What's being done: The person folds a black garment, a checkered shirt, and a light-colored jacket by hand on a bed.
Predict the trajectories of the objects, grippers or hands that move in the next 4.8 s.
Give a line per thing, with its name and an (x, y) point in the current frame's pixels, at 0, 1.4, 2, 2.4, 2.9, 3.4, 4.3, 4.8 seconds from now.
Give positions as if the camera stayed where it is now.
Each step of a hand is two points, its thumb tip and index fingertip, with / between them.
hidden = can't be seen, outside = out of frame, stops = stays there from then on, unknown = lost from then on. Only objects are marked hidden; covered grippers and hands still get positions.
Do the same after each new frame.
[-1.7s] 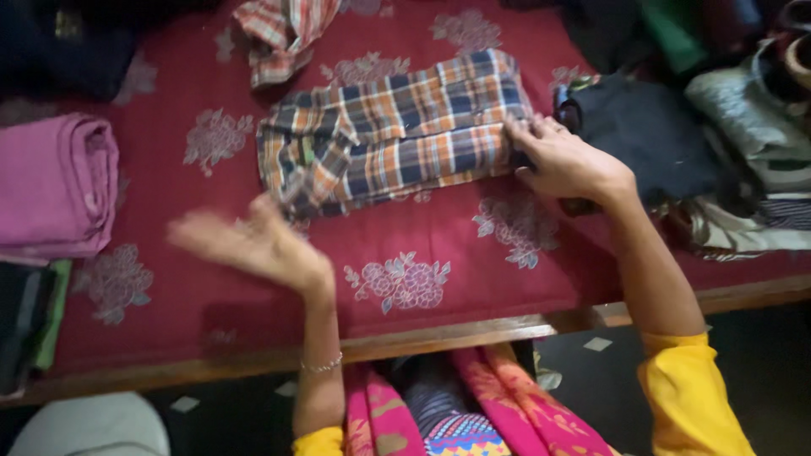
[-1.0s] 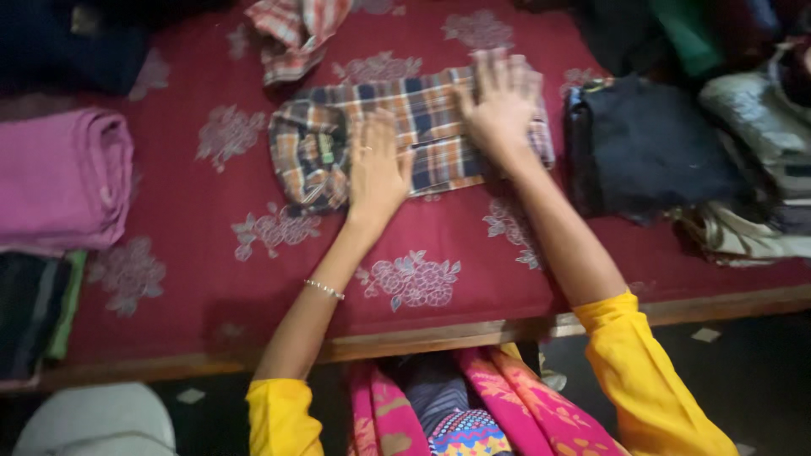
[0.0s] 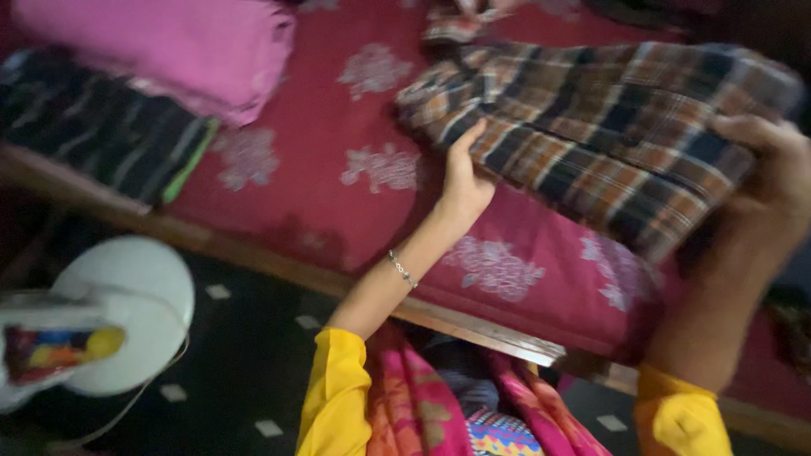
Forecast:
navy and orange plaid shirt: (602, 133) (146, 32) (243, 41) stops
red and white checkered shirt: (466, 15) (466, 15) (517, 37) (561, 94) (577, 83) (509, 116) (512, 108) (512, 108)
left hand: (477, 123)/(490, 118) (70, 19)/(16, 41) (460, 49)/(443, 5) (496, 21)/(481, 24) (484, 40)/outside (416, 62)/(420, 51) (482, 83)/(481, 56) (391, 8)/outside
right hand: (723, 119)/(726, 94) (309, 78)/(317, 50) (531, 132)/(539, 126) (658, 196)/(642, 181) (802, 96)/(791, 68) (625, 125)/(683, 87) (577, 117)/(609, 81) (575, 127)/(612, 92)

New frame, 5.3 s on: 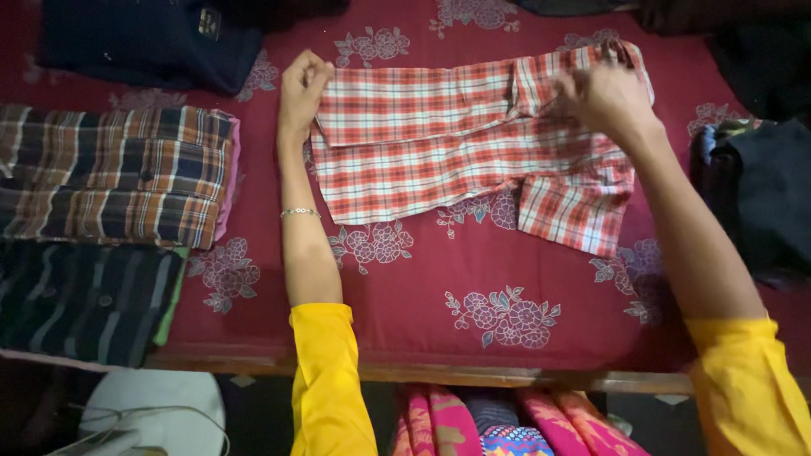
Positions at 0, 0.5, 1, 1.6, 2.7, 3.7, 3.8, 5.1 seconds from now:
red and white checkered shirt: (469, 137) (479, 130) (479, 130) (479, 130) (485, 128) (478, 121) stops
left hand: (331, 68)/(328, 76) (375, 64)/(379, 41) (398, 89)/(381, 63) (464, 84)/(450, 51) (336, 185)/(351, 174) (343, 112)/(338, 123) (350, 117)/(337, 127) (336, 120)/(322, 131)
right hand: (564, 87)/(575, 103) (556, 62)/(570, 37) (547, 67)/(571, 35) (555, 80)/(579, 45) (604, 200)/(576, 168) (614, 115)/(624, 108) (609, 114)/(624, 116) (642, 100)/(607, 92)

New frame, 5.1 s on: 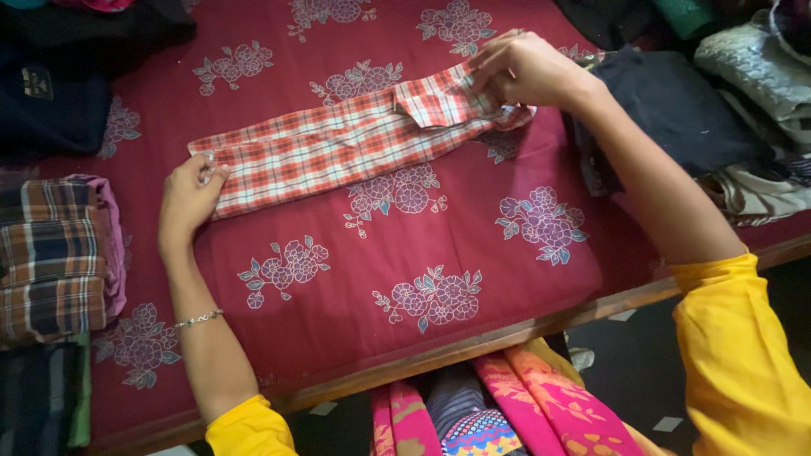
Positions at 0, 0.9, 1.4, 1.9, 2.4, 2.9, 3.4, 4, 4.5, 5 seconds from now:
red and white checkered shirt: (361, 139) (362, 140) (364, 138) (372, 155) (367, 161) (362, 150) (364, 150) (358, 150) (358, 152) (367, 153)
left hand: (225, 168)/(214, 182) (226, 161)/(217, 177) (204, 141)/(197, 131) (390, 129)/(379, 114) (405, 138)/(419, 108) (404, 203)/(413, 176) (392, 155)/(405, 155) (398, 139)/(399, 125) (416, 177)/(414, 169) (418, 195)/(432, 185)
right hand: (504, 83)/(472, 83) (425, 150)/(423, 99) (464, 120)/(449, 99) (482, 230)/(463, 200) (478, 115)/(492, 86) (512, 146)/(485, 122) (507, 140)/(500, 126) (501, 133)/(497, 75) (507, 139)/(495, 100) (535, 181)/(512, 173)

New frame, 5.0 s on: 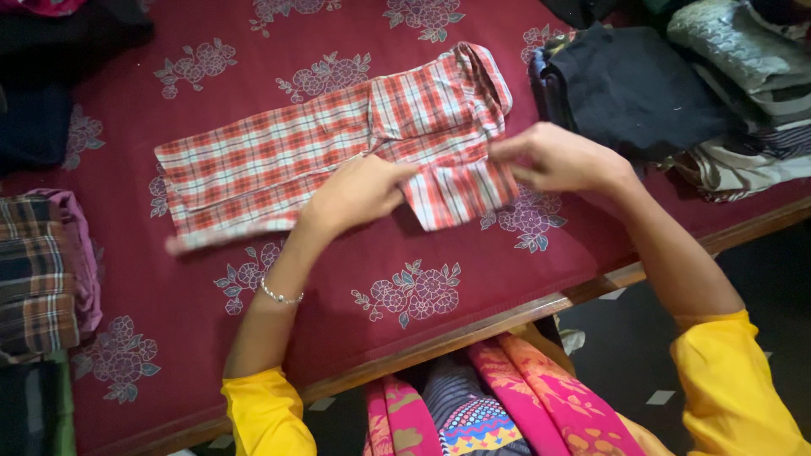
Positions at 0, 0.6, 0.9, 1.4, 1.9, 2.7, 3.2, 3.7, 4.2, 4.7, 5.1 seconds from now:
red and white checkered shirt: (340, 152) (333, 154) (332, 148) (336, 146) (332, 149) (338, 147) (339, 149) (348, 137) (336, 143) (337, 141) (338, 137)
left hand: (395, 191)/(408, 180) (374, 120)/(366, 117) (431, 171)/(431, 146) (432, 177)/(433, 145) (375, 132)/(373, 119) (340, 171)/(327, 129) (168, 180)/(165, 177) (174, 173)/(170, 163) (203, 177)/(186, 170) stops
right hand: (511, 169)/(488, 162) (464, 65)/(456, 57) (442, 66)/(439, 39) (433, 52)/(427, 44) (440, 62)/(446, 37) (454, 85)/(451, 47) (378, 148)/(382, 99) (423, 107)/(430, 66) (449, 84)/(453, 46) (461, 83)/(446, 71) (464, 91)/(449, 96)

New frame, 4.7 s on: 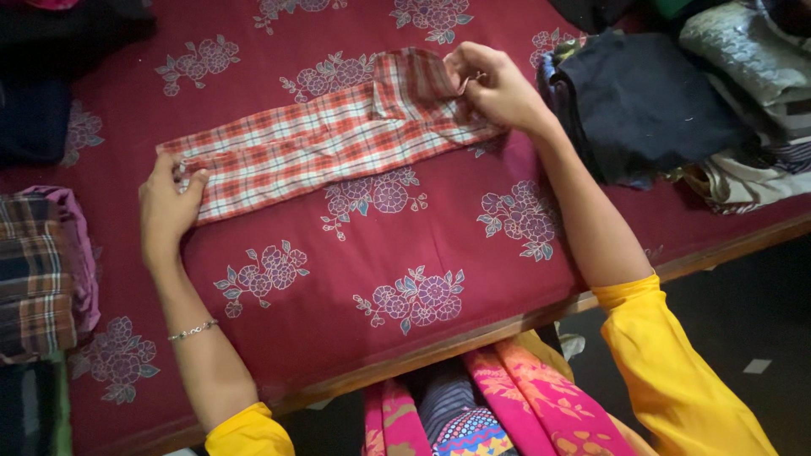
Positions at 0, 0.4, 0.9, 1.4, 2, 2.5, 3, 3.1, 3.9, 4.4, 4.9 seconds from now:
red and white checkered shirt: (340, 142) (341, 138) (339, 138) (346, 142) (358, 140) (345, 133) (333, 139) (316, 111) (299, 104) stops
left hand: (206, 174)/(187, 164) (204, 174)/(188, 167) (192, 166)/(187, 172) (198, 167)/(178, 166) (173, 179)/(182, 195) (205, 172)/(166, 155) (187, 180)/(180, 167) (161, 168)/(148, 156) (145, 181)/(157, 184) (141, 181)/(160, 182) (133, 183)/(154, 175)
right hand: (467, 87)/(453, 75) (470, 96)/(454, 101) (474, 80)/(443, 59) (411, 118)/(411, 81) (418, 120)/(416, 84) (441, 117)/(425, 70) (453, 127)/(449, 98) (450, 88)/(434, 66) (416, 53)/(422, 61) stops

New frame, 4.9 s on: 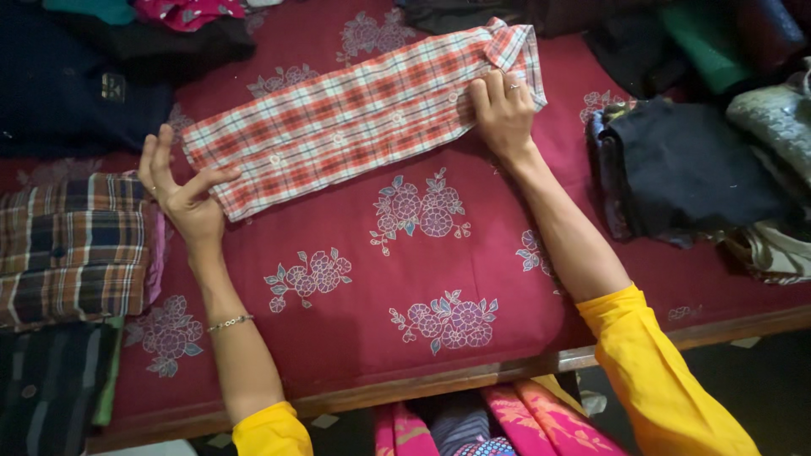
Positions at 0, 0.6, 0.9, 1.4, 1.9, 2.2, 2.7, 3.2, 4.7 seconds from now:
red and white checkered shirt: (367, 117) (366, 181) (399, 187) (405, 180) (406, 163) (409, 173) stops
left hand: (212, 172)/(232, 168) (217, 206)/(211, 198) (256, 203)/(241, 193) (274, 184)/(233, 159) (273, 185)/(258, 165) (278, 177)/(276, 164) (437, 146)/(446, 120) (432, 154)/(415, 117) (315, 160)/(302, 132)
right hand: (480, 86)/(483, 92) (554, 132)/(528, 113) (526, 123)/(526, 89) (527, 155)/(550, 137) (532, 92)/(551, 57) (469, 126)/(469, 98) (452, 134)/(457, 102) (455, 136)/(459, 108) (463, 135)/(465, 106)

